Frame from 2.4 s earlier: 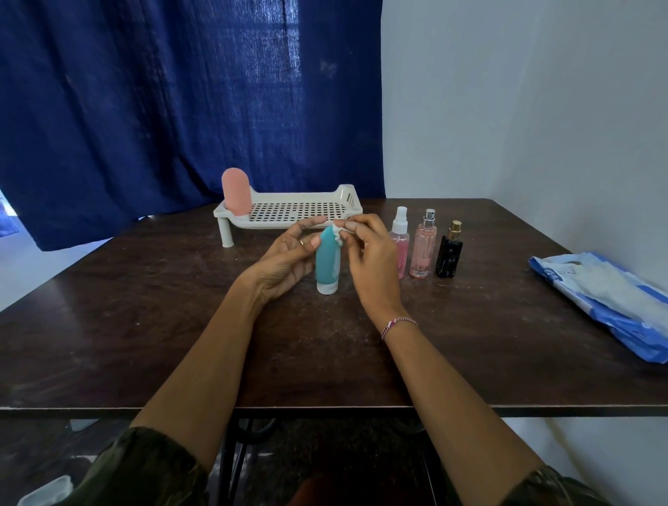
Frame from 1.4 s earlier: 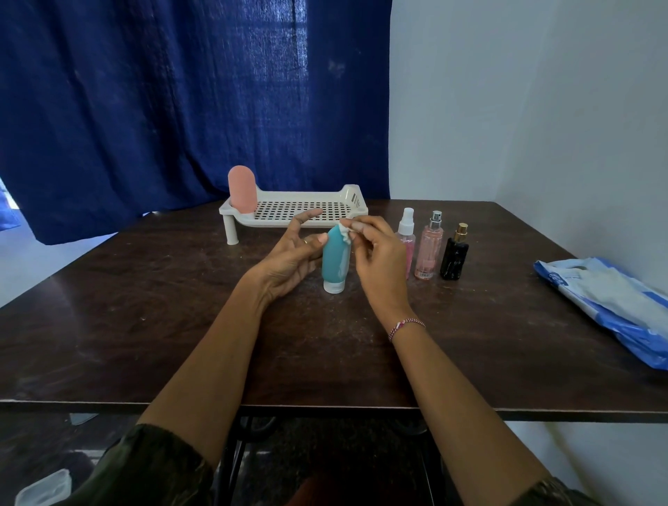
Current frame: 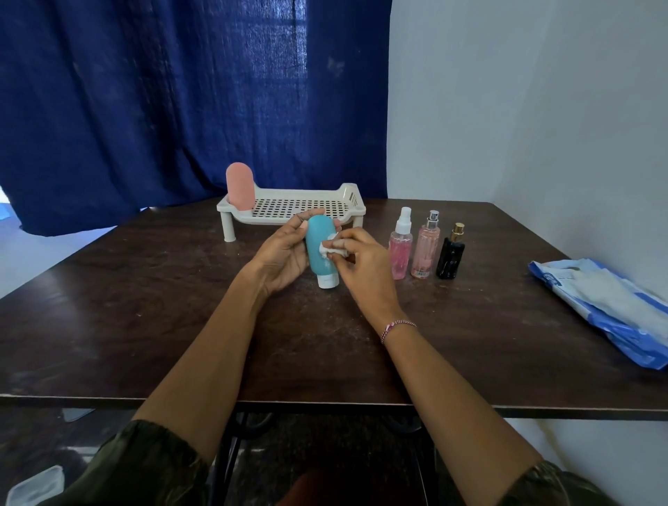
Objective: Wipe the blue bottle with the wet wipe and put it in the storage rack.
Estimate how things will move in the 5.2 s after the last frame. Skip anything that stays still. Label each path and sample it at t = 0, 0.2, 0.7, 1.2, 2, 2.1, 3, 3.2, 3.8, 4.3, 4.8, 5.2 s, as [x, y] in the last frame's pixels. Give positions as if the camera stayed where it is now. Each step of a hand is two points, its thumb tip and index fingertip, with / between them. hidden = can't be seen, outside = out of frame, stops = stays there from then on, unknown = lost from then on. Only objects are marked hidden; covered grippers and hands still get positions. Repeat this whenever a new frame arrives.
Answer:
crumpled white wet wipe: [332, 249] [335, 251] [329, 258] [332, 258] [342, 259] [340, 263] [338, 250] [330, 261] [345, 237] [340, 240] [332, 263] [332, 261]
left hand: [309, 222]/[323, 212] [307, 222]/[323, 212] [302, 220]/[318, 212] [303, 220]/[320, 214] [302, 221]/[317, 213] [301, 220]/[317, 213] [316, 218]/[326, 219] [309, 217]/[318, 220] [328, 222]/[329, 228] [328, 222]/[334, 219] [326, 224]/[334, 214] [326, 235]/[317, 209]
right hand: [331, 253]/[330, 239] [334, 252]/[332, 237] [326, 259]/[329, 245] [325, 260]/[328, 248] [338, 259]/[339, 248] [336, 263]/[337, 252] [331, 252]/[329, 240] [326, 266]/[321, 255] [342, 237]/[346, 226] [335, 244]/[337, 231] [327, 265]/[323, 252] [326, 264]/[326, 250]

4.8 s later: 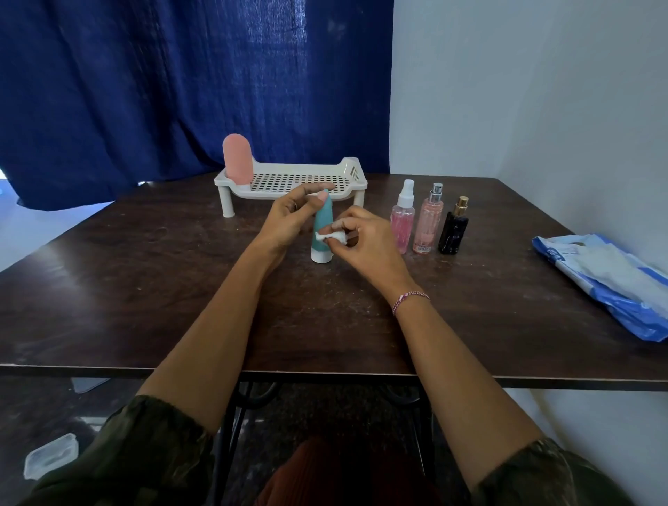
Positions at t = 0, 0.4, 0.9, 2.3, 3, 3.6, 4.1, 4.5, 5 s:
blue squeeze bottle with white cap: [323, 225] [319, 220] [310, 204] [316, 196] [312, 198] [298, 192] [292, 191] [313, 194] [324, 195]
crumpled white wet wipe: [332, 237] [333, 236] [335, 224] [364, 194] [340, 203] [336, 222] [331, 251] stops
left hand: [326, 197]/[334, 187] [326, 208]/[317, 182] [303, 186]/[305, 169] [299, 182]/[295, 182] [303, 187]/[282, 180] [294, 183]/[268, 170] [301, 181]/[269, 162] [322, 189]/[294, 159] [314, 190]/[302, 165]
right hand: [327, 239]/[323, 226] [327, 239]/[326, 224] [338, 226]/[334, 211] [362, 203]/[371, 190] [342, 217]/[340, 200] [335, 227]/[338, 207] [333, 229]/[336, 230] [334, 220]/[340, 203] [341, 214]/[344, 199]

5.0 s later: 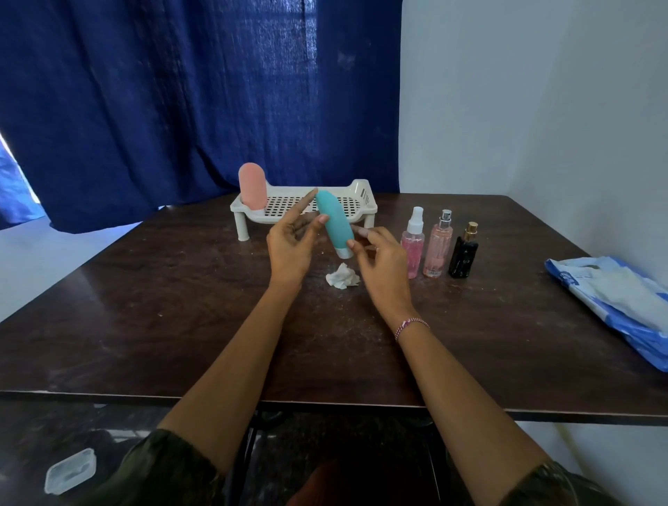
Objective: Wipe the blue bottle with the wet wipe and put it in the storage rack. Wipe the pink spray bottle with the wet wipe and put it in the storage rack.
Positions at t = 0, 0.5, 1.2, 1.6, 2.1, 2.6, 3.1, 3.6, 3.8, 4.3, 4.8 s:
blue squeeze bottle with white cap: [335, 223] [339, 212] [288, 181] [282, 186] [278, 190] stops
pink spray bottle with white nozzle: [413, 243] [413, 243] [413, 243] [413, 243] [413, 243] [413, 243] [413, 243] [413, 243] [413, 243] [412, 243] [367, 236]
left hand: [325, 219]/[314, 194] [323, 215]/[319, 205] [273, 188]/[269, 178] [269, 191]/[264, 184] [264, 193]/[258, 188] [258, 190]/[259, 192] [286, 191]/[286, 194] [366, 188]/[367, 184] [401, 192]/[404, 185] [400, 221]/[401, 210] [369, 221]/[368, 205]
right hand: [351, 241]/[354, 226] [354, 229]/[359, 213] [299, 184]/[303, 180] [293, 188]/[297, 184] [288, 194]/[293, 191] [290, 195]/[298, 186] [318, 179]/[322, 169] [390, 180]/[384, 177] [428, 190]/[423, 184] [413, 210]/[410, 207] [372, 200]/[370, 195]

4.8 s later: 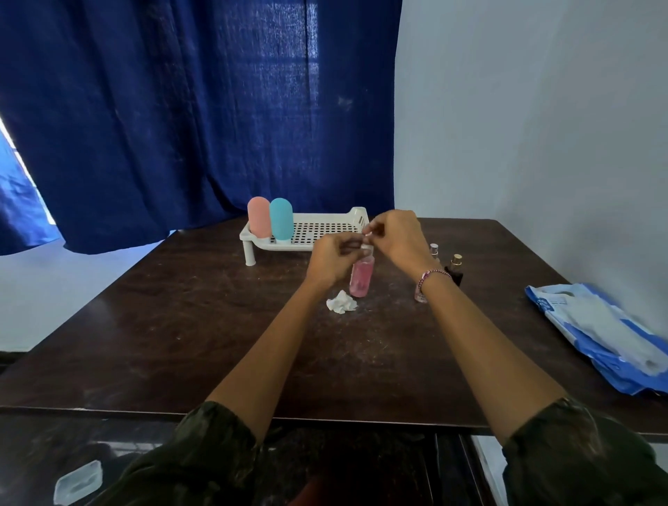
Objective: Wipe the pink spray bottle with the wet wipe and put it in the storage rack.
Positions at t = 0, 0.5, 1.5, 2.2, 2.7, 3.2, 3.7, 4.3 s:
crumpled white wet wipe: [341, 303] [341, 303] [351, 260] [346, 259] [339, 264] [350, 266] [350, 272] [349, 277]
pink spray bottle with white nozzle: [363, 267] [340, 266] [346, 275] [345, 274] [341, 273] [344, 274] [345, 276] [350, 278]
left hand: [365, 254]/[364, 239] [340, 256]/[334, 231] [346, 253]/[346, 237] [345, 252]/[342, 237] [342, 253]/[339, 237] [343, 253]/[339, 236] [341, 250]/[340, 244] [345, 252]/[344, 246]
right hand: [367, 235]/[366, 231] [336, 296]/[338, 287] [354, 270]/[352, 259] [348, 272]/[348, 262] [345, 280]/[340, 272] [351, 273]/[350, 257] [349, 282]/[346, 268] [353, 291]/[344, 278]

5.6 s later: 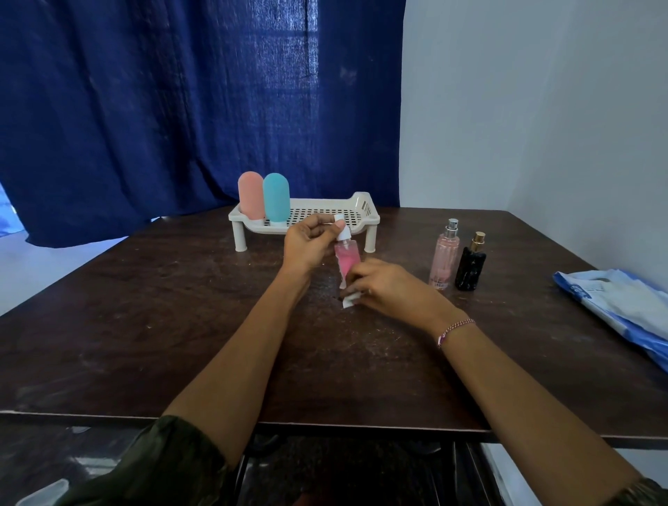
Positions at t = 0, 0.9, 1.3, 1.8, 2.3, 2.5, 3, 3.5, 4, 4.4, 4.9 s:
crumpled white wet wipe: [351, 298] [369, 254] [342, 272] [349, 269] [347, 298] [347, 281] [351, 274] [347, 285] [350, 268] [343, 296] [361, 285]
left hand: [341, 225]/[339, 220] [353, 229]/[358, 221] [346, 227]/[355, 220] [347, 225]/[362, 213] [344, 220]/[353, 211] [350, 222]/[358, 214] [350, 221]/[357, 215] [350, 221]/[350, 209] [349, 225]/[346, 217] [334, 224]/[332, 217] [332, 221]/[326, 216]
right hand: [353, 300]/[340, 288] [375, 260]/[365, 244] [355, 286]/[340, 274] [358, 278]/[346, 267] [351, 300]/[341, 291] [353, 284]/[344, 273] [355, 278]/[348, 266] [352, 286]/[344, 274] [353, 276]/[347, 263] [335, 309]/[336, 295] [355, 293]/[348, 280]

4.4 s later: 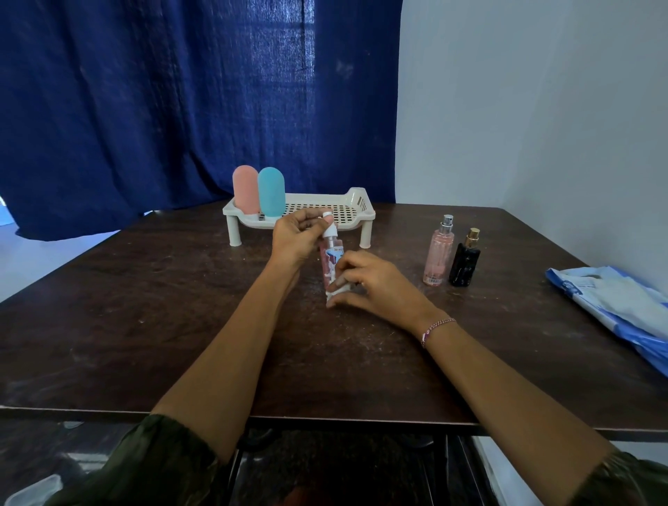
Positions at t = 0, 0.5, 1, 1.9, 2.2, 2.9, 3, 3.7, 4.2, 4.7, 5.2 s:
crumpled white wet wipe: [338, 291] [356, 280] [354, 246] [346, 262] [339, 291] [349, 286] [349, 292] [348, 271] [348, 270] [352, 251] [339, 262]
pink spray bottle with white nozzle: [332, 255] [333, 255] [340, 256] [336, 254] [333, 252] [333, 255] [331, 255] [333, 256] [332, 257] [335, 260] [320, 271]
left hand: [329, 219]/[327, 212] [327, 216]/[321, 211] [342, 219]/[339, 211] [340, 221]/[340, 210] [332, 219]/[335, 209] [331, 218]/[336, 209] [330, 217]/[332, 210] [339, 216]/[340, 208] [337, 217]/[340, 210] [344, 221]/[351, 211] [345, 232]/[359, 229]
right hand: [329, 304]/[331, 291] [349, 288]/[343, 275] [360, 256]/[351, 237] [346, 272]/[338, 256] [341, 296]/[330, 283] [343, 294]/[334, 281] [343, 298]/[334, 287] [341, 278]/[335, 264] [342, 274]/[335, 260] [353, 256]/[346, 239] [339, 267]/[331, 251]

